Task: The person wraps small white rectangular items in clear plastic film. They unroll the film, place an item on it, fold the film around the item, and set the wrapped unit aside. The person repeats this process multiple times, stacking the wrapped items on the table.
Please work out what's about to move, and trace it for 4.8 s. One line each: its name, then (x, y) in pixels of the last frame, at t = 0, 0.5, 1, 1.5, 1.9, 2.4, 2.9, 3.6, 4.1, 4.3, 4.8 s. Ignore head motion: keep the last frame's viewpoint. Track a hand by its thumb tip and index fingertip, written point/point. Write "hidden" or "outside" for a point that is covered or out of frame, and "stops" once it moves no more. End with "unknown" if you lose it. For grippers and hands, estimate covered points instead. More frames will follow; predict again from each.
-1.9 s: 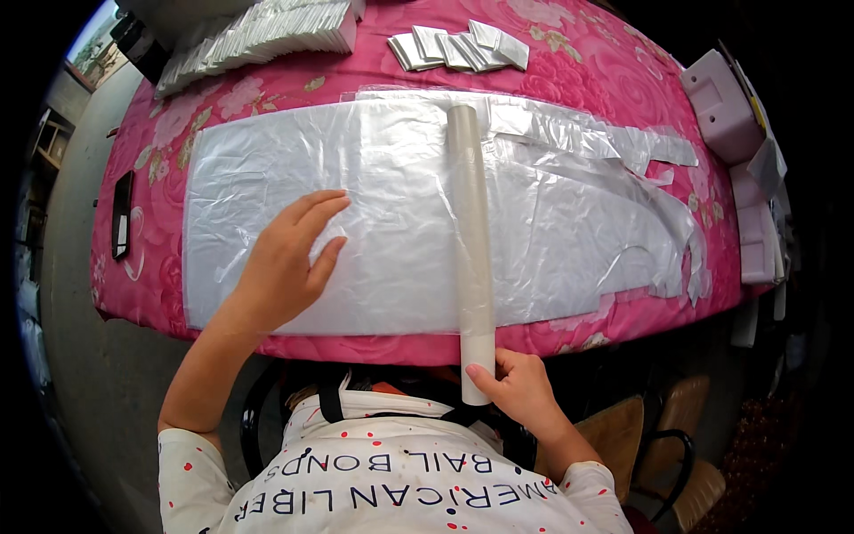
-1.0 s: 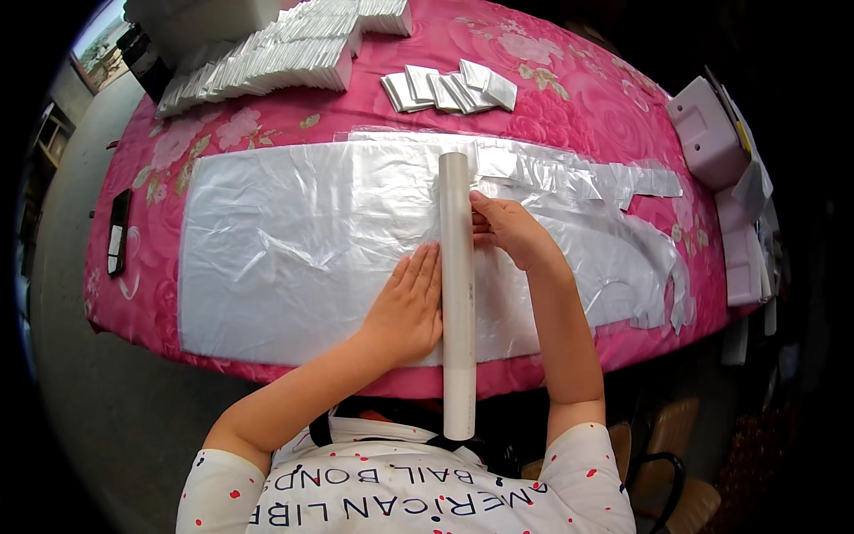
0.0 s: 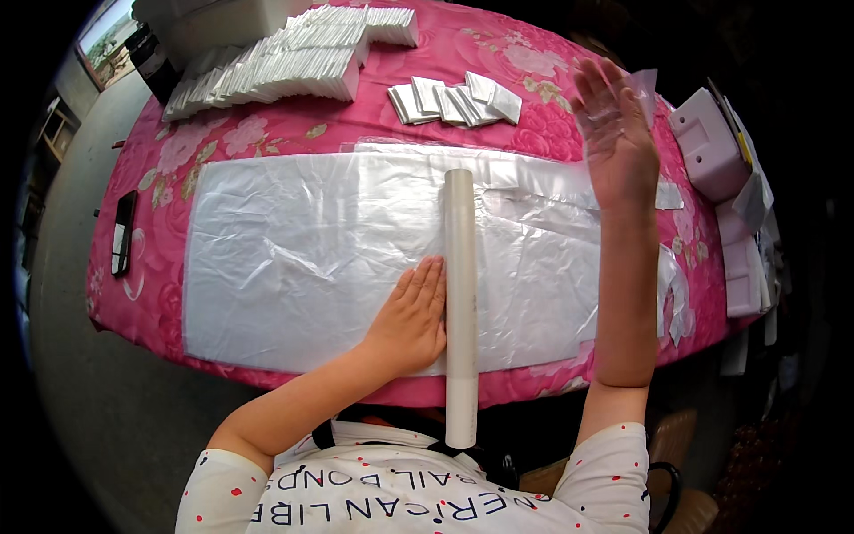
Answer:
white roller tube: (462, 303) (462, 303) (463, 299) (450, 302) (290, 287) (227, 282) (238, 290) (260, 255) (283, 284) (309, 297) (322, 323)
thin translucent plastic sheet: (358, 263) (347, 255) (351, 261) (359, 266) (284, 269) (226, 255) (229, 255) (248, 236) (269, 259) (303, 256) (324, 297)
left hand: (443, 321)/(444, 271) (459, 314)/(458, 269) (420, 242)/(428, 207) (385, 174)/(402, 180) (199, 310)/(212, 291) (246, 391)/(208, 355) (215, 443)/(270, 412) (291, 393)/(280, 366) (242, 447)/(313, 430) (233, 418)/(308, 442) (286, 395)/(310, 409)
right hand: (628, 96)/(601, 72) (213, 294)/(211, 262) (432, 337)/(424, 300) (446, 320)/(433, 274) (256, 406)/(234, 367) (207, 296)/(194, 264) (196, 268)/(209, 226) (272, 351)/(267, 310) (277, 415)/(268, 389) (272, 430)/(263, 400) (323, 390)/(332, 371)

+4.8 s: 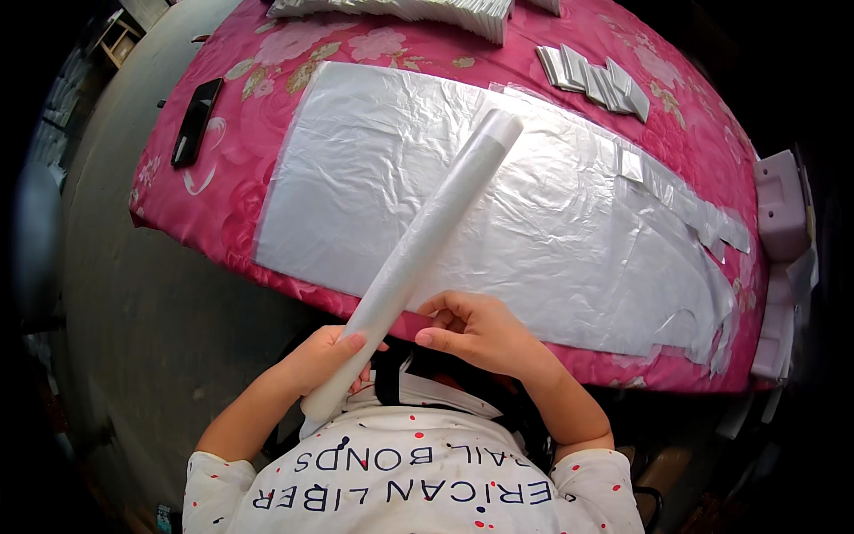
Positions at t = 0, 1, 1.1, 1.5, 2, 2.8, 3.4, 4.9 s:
white roller tube: (416, 260) (401, 331) (365, 359) (431, 309) (475, 238) (534, 215) (512, 283) (537, 138)
thin translucent plastic sheet: (434, 234) (528, 234) (555, 242) (524, 234) (516, 217) (502, 240) (495, 245) (508, 247)
left hand: (367, 333)/(382, 351) (318, 402)/(330, 398) (296, 408)/(306, 401) (373, 329)/(372, 290) (459, 372)/(493, 309) (469, 384)/(496, 324) (464, 351)/(501, 323) (483, 287)/(487, 238)
right hand: (421, 334)/(426, 315) (608, 157)/(605, 164) (635, 161)/(631, 168) (590, 145)/(588, 153) (558, 138)/(557, 144) (564, 262)/(567, 221) (557, 311)/(551, 271) (523, 268)/(517, 267)

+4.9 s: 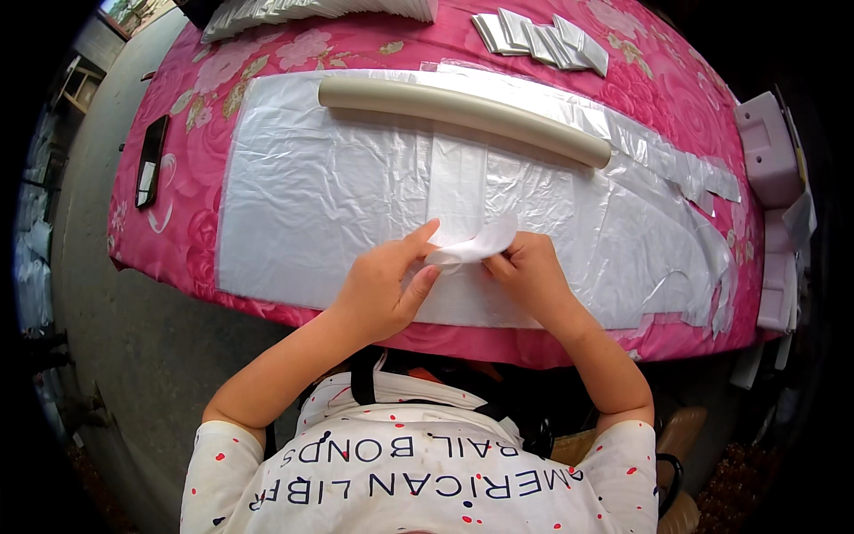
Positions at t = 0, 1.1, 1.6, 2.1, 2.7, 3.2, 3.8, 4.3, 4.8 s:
thin translucent plastic sheet: (460, 234) (459, 200) (459, 276) (458, 230) (464, 229) (455, 229) (549, 115) (596, 58) (600, 59)
left hand: (435, 281)/(434, 229) (435, 254)/(454, 216) (435, 313)/(458, 277) (438, 245)/(409, 189) (485, 284)/(455, 195) (463, 303)/(427, 211) (357, 363)/(357, 359) (390, 358)/(397, 327) (385, 341)/(393, 312)
right hand: (482, 252)/(477, 252) (492, 228)/(473, 201) (489, 289)/(471, 278) (475, 232)/(487, 257) (475, 233)/(486, 252) (469, 246)/(477, 209) (354, 369)/(347, 340) (613, 62)/(606, 64) (549, 95)/(550, 69)

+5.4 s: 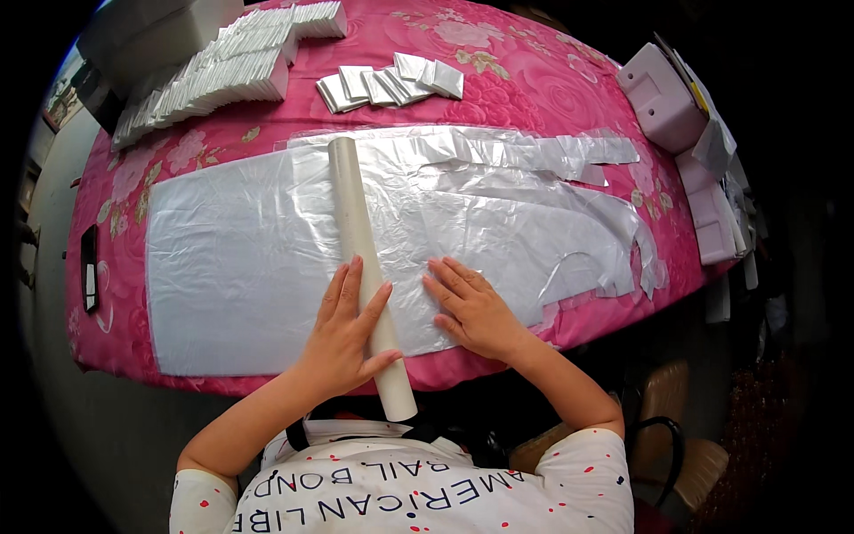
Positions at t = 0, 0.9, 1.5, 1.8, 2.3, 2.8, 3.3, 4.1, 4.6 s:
white roller tube: (364, 274) (400, 276) (403, 278) (407, 279) (407, 279) (397, 281) (417, 283) stops
thin translucent plastic sheet: (400, 247) (400, 247) (446, 254) (430, 257) (355, 262) (299, 259) (303, 261) (308, 257) (299, 255)
left hand: (395, 353)/(384, 284) (441, 359)/(434, 305) (444, 360)/(441, 307) (430, 321)/(430, 298) (228, 294)/(233, 294) (145, 276)/(146, 263) (394, 299)/(390, 249) stops
right hand: (437, 318)/(427, 277) (487, 279)/(499, 239) (592, 259)/(602, 263) (426, 360)/(437, 344) (615, 234)/(616, 236) (398, 404)/(423, 389) (424, 401)/(443, 395) (559, 127)/(551, 119) (474, 65)/(444, 41)

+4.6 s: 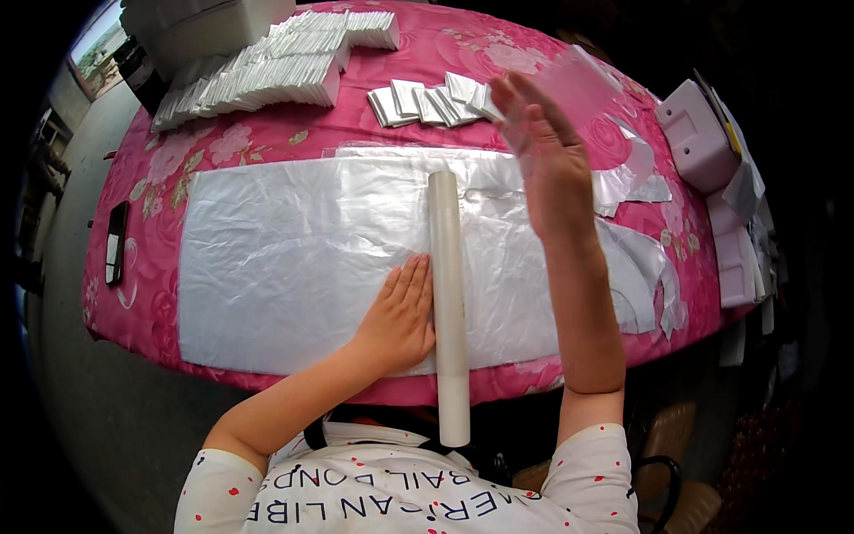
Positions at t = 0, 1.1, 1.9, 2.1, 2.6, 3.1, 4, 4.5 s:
white roller tube: (450, 302) (450, 302) (447, 304) (393, 304) (252, 299) (204, 293) (271, 296) (298, 303)
thin translucent plastic sheet: (344, 263) (345, 262) (328, 270) (333, 266) (252, 275) (208, 252) (276, 250) (303, 263)
left hand: (430, 320)/(428, 269) (429, 317)/(427, 266) (383, 309)/(394, 246) (279, 293)/(271, 244) (205, 396)/(198, 363) (225, 412)/(221, 364) (238, 430)/(306, 405) (267, 388)/(298, 373)
right hand: (535, 102)/(507, 73) (500, 228)/(500, 226) (448, 356)/(437, 297) (348, 372)/(330, 321) (246, 309)/(229, 274) (168, 273)/(193, 245) (228, 262)/(242, 240) (258, 289)/(281, 270)

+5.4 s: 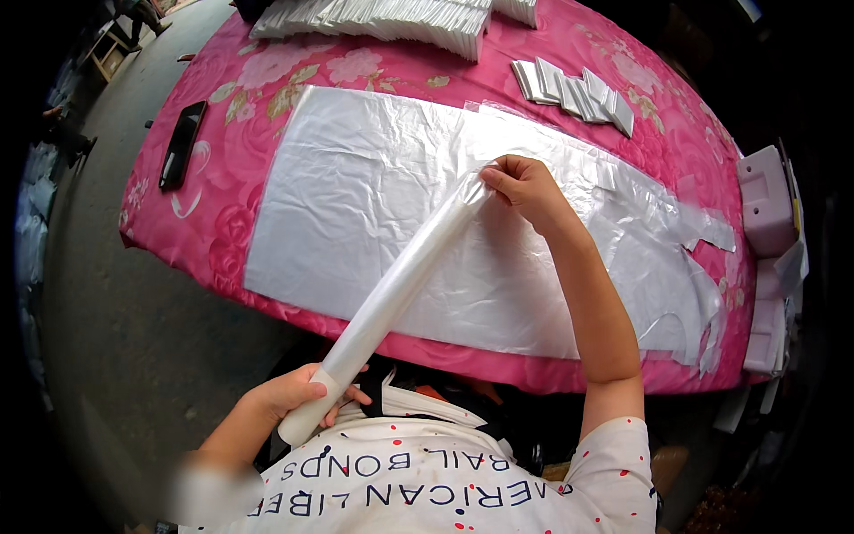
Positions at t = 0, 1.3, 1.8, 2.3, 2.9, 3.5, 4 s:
white roller tube: (383, 314) (450, 260) (479, 240) (476, 289) (478, 149) stops
thin translucent plastic sheet: (403, 280) (469, 225) (450, 255) (454, 249) (450, 259) (448, 278) (459, 213)
left hand: (326, 389)/(366, 374) (425, 384)/(450, 306) (445, 398)/(457, 323) (421, 365)/(453, 330) (407, 359)/(437, 342) (413, 322)/(439, 283) (445, 284)/(440, 223)
right hand: (482, 172)/(483, 180) (525, 133)/(525, 129) (513, 269)/(509, 232) (511, 309)/(498, 275) (500, 220)/(473, 190) (473, 305)/(460, 279) (472, 246)/(476, 261)

